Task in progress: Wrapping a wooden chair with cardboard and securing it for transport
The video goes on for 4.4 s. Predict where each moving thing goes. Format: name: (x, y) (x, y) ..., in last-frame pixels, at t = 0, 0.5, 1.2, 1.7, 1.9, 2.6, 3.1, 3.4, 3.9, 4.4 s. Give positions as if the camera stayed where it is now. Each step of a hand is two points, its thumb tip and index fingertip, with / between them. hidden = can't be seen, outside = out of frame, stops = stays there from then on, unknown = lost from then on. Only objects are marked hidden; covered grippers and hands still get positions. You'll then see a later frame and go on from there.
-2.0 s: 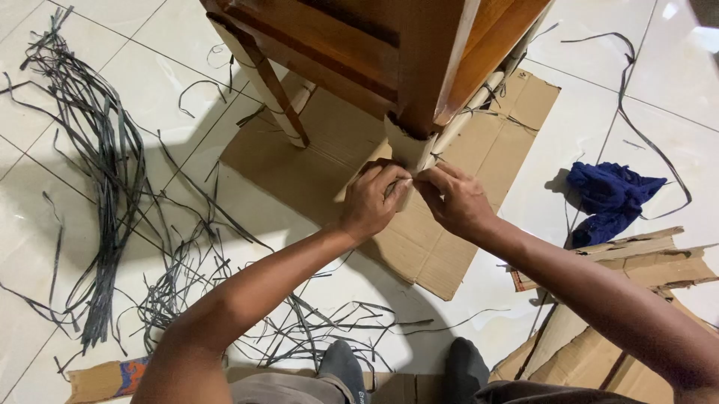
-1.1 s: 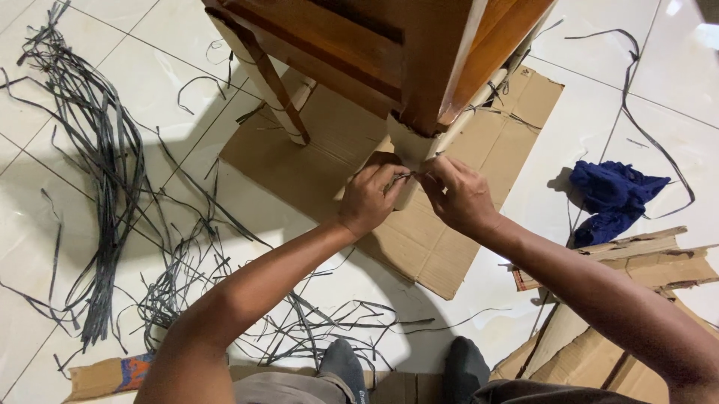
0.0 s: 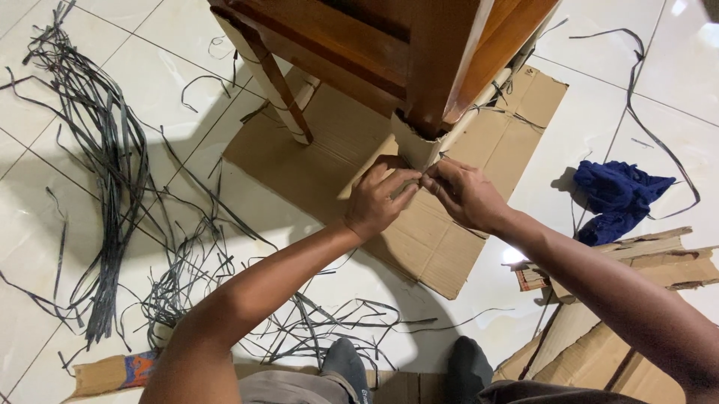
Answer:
black plastic tie string: (420, 177) (419, 173) (425, 173) (421, 176) (416, 175) (413, 165) (426, 165) (428, 167) (430, 158) (425, 162)
left hand: (411, 186)/(415, 177) (408, 177)/(413, 178) (415, 174)/(417, 171) (415, 182)/(413, 182) (410, 185)/(409, 184) (396, 174)/(398, 175) (419, 176)/(420, 176) stops
right hand: (427, 184)/(429, 185) (427, 182)/(434, 186) (431, 181)/(436, 188) (430, 180)/(434, 187) (427, 183)/(431, 184) (443, 160)/(440, 161) (447, 170)/(439, 169) (447, 174)/(440, 175) (443, 164)/(437, 163) (431, 169)/(434, 163)

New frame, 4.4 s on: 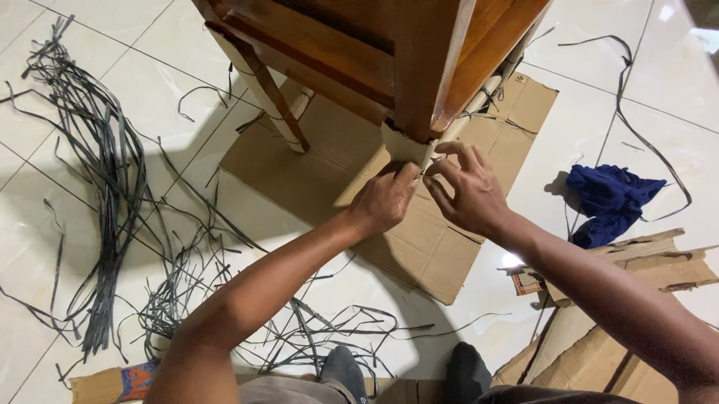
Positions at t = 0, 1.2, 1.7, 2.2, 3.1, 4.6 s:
black plastic tie string: (424, 173) (415, 185) (413, 182) (412, 182) (409, 179) (405, 181)
left hand: (414, 183)/(415, 183) (412, 189)/(414, 189) (391, 184)/(406, 181) (400, 178)/(411, 177) (404, 178)/(399, 180) (398, 188)/(400, 180)
right hand: (429, 180)/(432, 173) (414, 191)/(411, 185) (412, 187)/(412, 184) (417, 187)/(418, 185) (413, 183)/(414, 179) (410, 188)/(408, 181)

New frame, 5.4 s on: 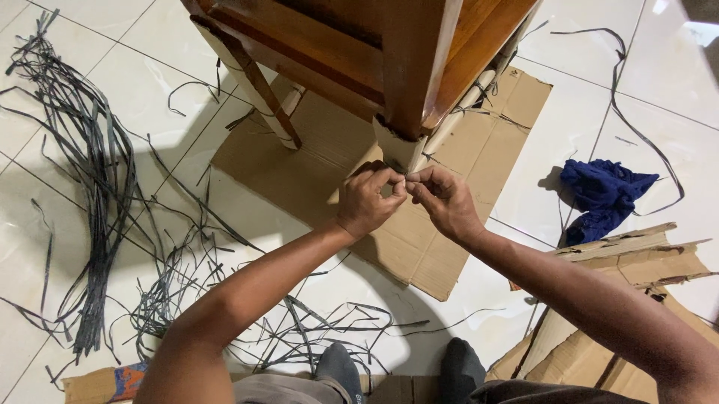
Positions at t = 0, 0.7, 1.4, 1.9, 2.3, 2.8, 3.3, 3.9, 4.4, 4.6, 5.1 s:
black plastic tie string: (404, 177) (407, 174) (408, 179) (409, 179) (419, 167) stops
black plastic tie string: hidden hidden hidden hidden hidden (281, 278) (281, 278) (266, 260) (322, 236) (352, 235) (388, 210)
left hand: (397, 181)/(395, 181) (391, 176)/(376, 182) (397, 176)/(395, 173) (396, 176)/(394, 174) (354, 207)/(353, 214) (257, 275)/(259, 270) (238, 325)/(240, 320) (245, 308)/(243, 290) (300, 253)/(296, 244) (337, 233)/(338, 223) (367, 204)/(365, 204)
right hand: (410, 188)/(410, 181) (422, 180)/(424, 177) (427, 194)/(427, 194) (423, 216)/(424, 216) (406, 260)/(408, 259) (362, 281)/(361, 273) (297, 298)/(292, 281) (276, 271)/(271, 273) (321, 251)/(316, 238) (342, 246)/(341, 243) (407, 227)/(411, 231)

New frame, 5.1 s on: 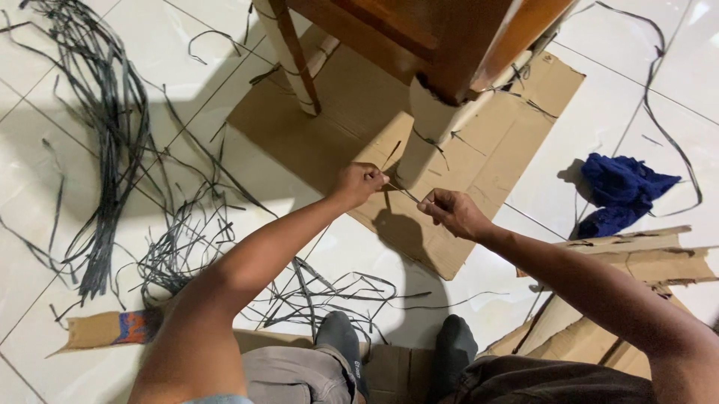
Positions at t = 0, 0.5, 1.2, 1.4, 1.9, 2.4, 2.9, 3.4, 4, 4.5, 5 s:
black plastic tie string: (402, 191) (419, 188) (424, 185) (431, 190) (440, 171) (437, 166) (451, 152) (410, 137) (404, 154) (414, 171) (420, 191)
left hand: (383, 182)/(381, 183) (389, 169)/(389, 168) (425, 188)/(421, 192) (434, 177)/(428, 182) (439, 165)/(417, 142) (443, 160)/(422, 141) (406, 149)/(413, 129) (424, 129)/(420, 132) (401, 153)/(399, 154) (417, 176)/(416, 175) (431, 183)/(430, 179)
right hand: (423, 209)/(426, 213) (451, 209)/(452, 214) (439, 205)/(435, 189) (448, 186)/(446, 189) (490, 168)/(494, 179) (452, 155)/(446, 157) (458, 137)/(452, 141) (441, 131)/(441, 135) (458, 152)/(459, 159) (442, 184)/(439, 188) (426, 196)/(427, 206)

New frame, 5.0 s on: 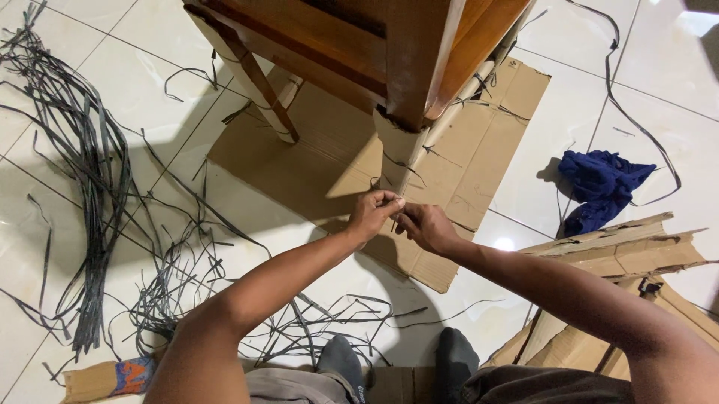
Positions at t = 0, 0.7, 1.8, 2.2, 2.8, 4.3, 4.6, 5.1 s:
black plastic tie string: (395, 210) (386, 194) (391, 194) stops
left hand: (402, 204)/(401, 200) (393, 207)/(393, 211) (387, 201)/(388, 203) (391, 190)/(390, 191) (391, 193)/(389, 194) (390, 196)/(389, 195) (393, 197)/(389, 193) (395, 197)/(382, 179)
right hand: (398, 218)/(400, 228) (393, 198)/(394, 193) (402, 203)/(400, 201) stops

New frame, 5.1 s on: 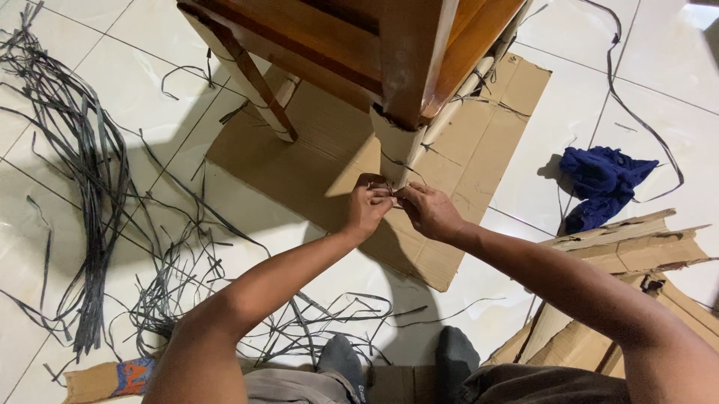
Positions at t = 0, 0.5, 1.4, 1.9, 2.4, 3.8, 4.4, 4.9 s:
black plastic tie string: (392, 193) (392, 196) (390, 203) (395, 190) (405, 186) (401, 188) (407, 188) (407, 187)
left hand: (395, 197)/(382, 180) (392, 198)/(386, 203) (380, 195)/(377, 195) (387, 199)/(390, 198) (396, 205)/(404, 206) (392, 194)/(394, 190) (400, 185)/(404, 185) (396, 182)/(404, 184)
right hand: (403, 203)/(401, 201) (403, 202)/(402, 198) (412, 202)/(408, 196) (419, 185)/(420, 182) (417, 180)/(419, 178) (405, 192)/(405, 189) (413, 194)/(412, 190) (413, 194)/(410, 189)

